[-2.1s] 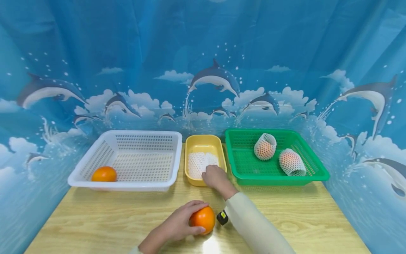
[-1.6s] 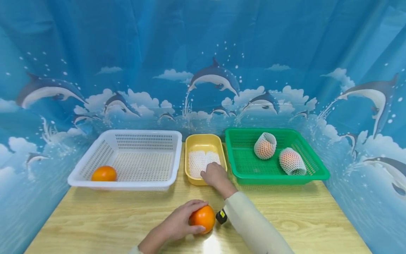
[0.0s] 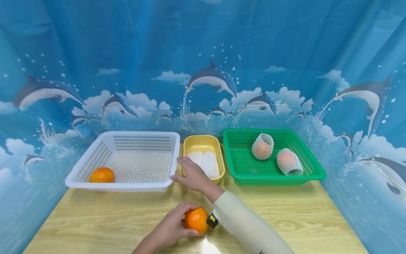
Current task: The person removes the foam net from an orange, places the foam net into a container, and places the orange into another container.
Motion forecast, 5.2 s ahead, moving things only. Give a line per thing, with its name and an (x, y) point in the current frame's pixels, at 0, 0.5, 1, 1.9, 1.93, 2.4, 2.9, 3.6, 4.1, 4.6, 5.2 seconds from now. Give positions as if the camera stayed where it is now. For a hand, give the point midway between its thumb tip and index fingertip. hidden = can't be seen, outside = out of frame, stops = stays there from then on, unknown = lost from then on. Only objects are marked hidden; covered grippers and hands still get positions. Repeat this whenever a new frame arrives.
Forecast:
orange: (197, 221) (183, 221) (167, 215) (131, 160) (129, 158) (120, 151) (117, 155) (114, 160) stops
left hand: (199, 222) (185, 219) (164, 210) (130, 155) (129, 154) (118, 146) (113, 151) (111, 156) (109, 159) (110, 158) (110, 153)

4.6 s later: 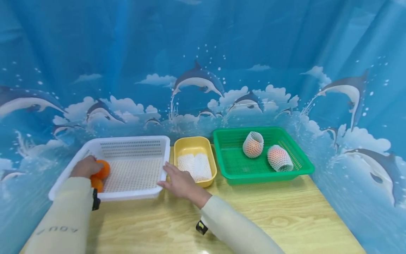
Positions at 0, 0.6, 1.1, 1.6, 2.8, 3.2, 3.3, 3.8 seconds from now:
left hand: (97, 166) (96, 161) (103, 157) (128, 153) (191, 165) (204, 165) (207, 164) (219, 164)
right hand: (159, 174) (161, 174) (161, 178) (170, 180) (206, 170) (219, 164) (221, 163) (237, 155)

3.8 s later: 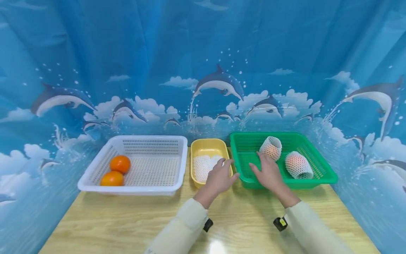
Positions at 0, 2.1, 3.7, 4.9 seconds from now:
orange in white foam net: (298, 165) (295, 166) (293, 168) (262, 161)
left hand: (236, 167) (251, 177) (247, 173) (242, 162)
right hand: (254, 158) (293, 157) (290, 160) (261, 158)

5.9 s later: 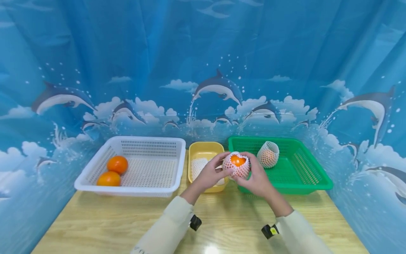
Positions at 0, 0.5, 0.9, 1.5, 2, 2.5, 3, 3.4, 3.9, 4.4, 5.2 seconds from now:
orange in white foam net: (236, 167) (225, 175) (221, 180) (218, 175) (218, 179) (215, 182) (213, 182) (213, 188) (209, 201) (208, 210) (207, 214)
left hand: (232, 160) (223, 163) (223, 173) (215, 167) (210, 172) (207, 181) (206, 185) (206, 190) (205, 197) (205, 206) (206, 213)
right hand: (236, 165) (227, 167) (220, 173) (218, 174) (222, 175) (223, 174) (217, 175) (214, 184) (207, 199) (205, 208) (205, 216)

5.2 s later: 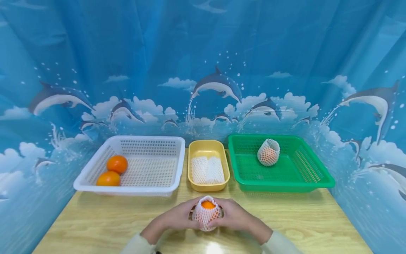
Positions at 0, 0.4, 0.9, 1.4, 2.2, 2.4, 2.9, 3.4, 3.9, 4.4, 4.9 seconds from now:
right hand: (205, 215) (205, 214) (207, 211) (211, 209) (206, 210) (207, 208) stops

